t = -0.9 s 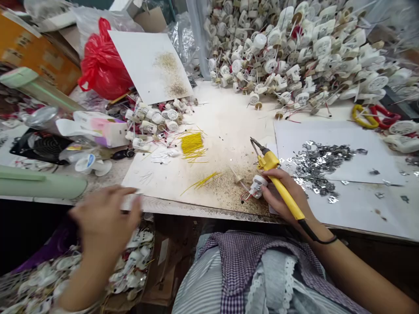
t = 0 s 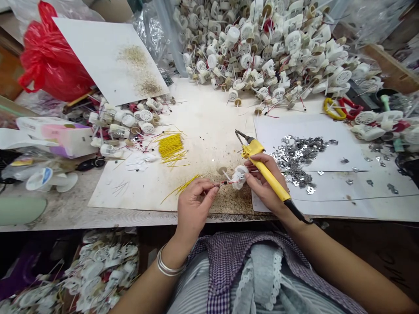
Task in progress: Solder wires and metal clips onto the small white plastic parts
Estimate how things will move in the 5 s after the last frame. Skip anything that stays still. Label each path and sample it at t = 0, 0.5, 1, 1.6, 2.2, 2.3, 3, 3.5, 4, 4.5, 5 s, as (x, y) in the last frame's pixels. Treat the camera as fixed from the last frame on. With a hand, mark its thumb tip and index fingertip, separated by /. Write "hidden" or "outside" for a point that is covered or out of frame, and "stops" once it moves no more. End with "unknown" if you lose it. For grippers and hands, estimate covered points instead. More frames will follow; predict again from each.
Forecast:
yellow soldering iron: (264, 171) (270, 172) (294, 208) (254, 176) (256, 173) (256, 173) (261, 184) (264, 191) (280, 197) (303, 235) (298, 243)
small white plastic part with wires: (239, 177) (232, 181) (229, 178) (228, 179) (237, 176) (237, 176) (237, 181) (236, 182) (232, 184) stops
short yellow wire: hidden hidden hidden (196, 178) (201, 183) (206, 185) hidden hidden hidden hidden hidden
left hand: (218, 188)/(219, 191) (230, 189)/(231, 191) (224, 187)/(225, 191) (190, 182)/(190, 181) (202, 186)/(203, 187) (207, 188)/(208, 188) (232, 191)/(230, 197) (234, 193)/(235, 197) (229, 194)/(231, 197) (228, 193)/(227, 200) (227, 193)/(226, 200)
right hand: (247, 175)/(250, 160) (255, 180)/(254, 166) (284, 209)/(284, 201) (239, 182)/(238, 169) (244, 176)/(242, 163) (245, 177)/(243, 163) (240, 193)/(244, 176) (247, 197)/(248, 185) (266, 203)/(264, 193) (287, 234)/(287, 223) (283, 237)/(280, 235)

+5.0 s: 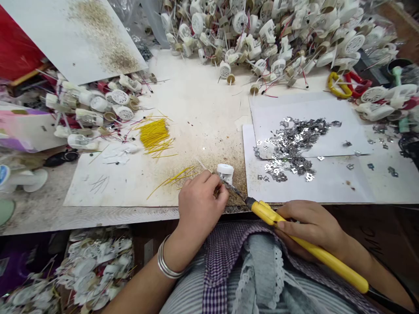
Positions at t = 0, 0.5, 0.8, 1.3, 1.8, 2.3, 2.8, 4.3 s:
yellow soldering iron: (296, 236) (316, 209) (328, 192) (328, 200) (329, 187) (320, 168) (297, 148) (280, 163)
small white plastic part with wires: (225, 174) (225, 174) (227, 167) (227, 167) (227, 167) (217, 177) hidden hidden
left hand: (219, 186)/(218, 193) (220, 186)/(219, 192) (221, 179)/(221, 185) (225, 182)/(223, 187) (217, 184)/(218, 184) (213, 160)/(214, 160) (241, 155)/(246, 146) (249, 168)/(249, 169)

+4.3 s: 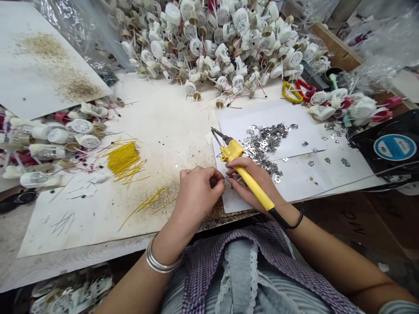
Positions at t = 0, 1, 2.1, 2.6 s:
yellow soldering iron: (245, 174) (300, 224) (303, 211) (261, 202)
left hand: (221, 182)/(222, 183) (227, 177)/(225, 183) (226, 179)/(224, 184) (72, 269)/(79, 267)
right hand: (233, 180)/(227, 168) (285, 222)/(288, 211) (285, 210)/(295, 194) (251, 208)/(257, 193)

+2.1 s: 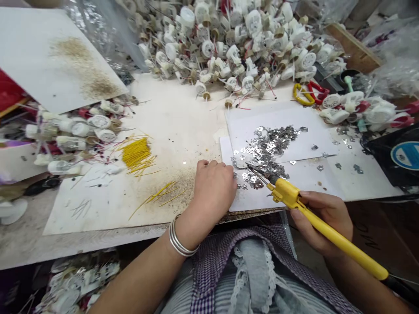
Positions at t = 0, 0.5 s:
yellow soldering iron: (308, 215) (264, 202)
left hand: (231, 177)/(229, 183) (91, 245)/(96, 245)
right hand: (289, 212)/(300, 197) (254, 207)/(261, 193)

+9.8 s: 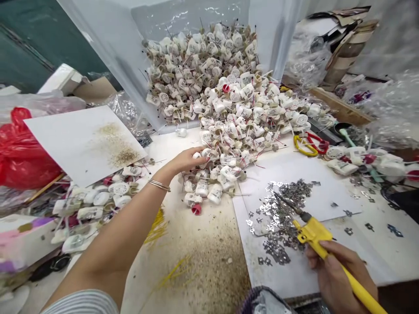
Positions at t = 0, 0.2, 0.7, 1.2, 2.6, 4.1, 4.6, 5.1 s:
yellow soldering iron: hidden (339, 263) (348, 275) (300, 280) (318, 283) outside outside outside
small white plastic part with wires: hidden hidden hidden (248, 237) (232, 237) (227, 248) (232, 246) (232, 247)
white plastic part with red cap: (192, 201) (192, 201) (202, 216) (231, 250) hidden (203, 242) stops
left hand: (210, 158)/(209, 150) (207, 165)/(203, 150) (209, 218)/(199, 209) (216, 266)/(231, 253) (233, 255)/(239, 244) (259, 273)/(265, 268) (266, 265)/(262, 271) (265, 265)/(262, 273)

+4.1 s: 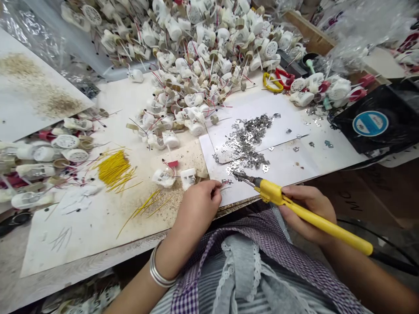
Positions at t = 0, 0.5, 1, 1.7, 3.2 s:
yellow soldering iron: (296, 209) (291, 219) (292, 223) (274, 199) (269, 234)
small white plastic part with wires: (189, 179) (194, 178) (194, 178) (193, 182) (204, 192)
left hand: (217, 191)/(223, 188) (224, 186)/(221, 191) (223, 186)/(221, 192) (203, 215)/(211, 209) (199, 202)/(199, 204)
right hand: (280, 206)/(283, 192) (276, 217)/(275, 203) (276, 219)/(274, 208) (258, 201)/(255, 188) (259, 233)/(256, 218)

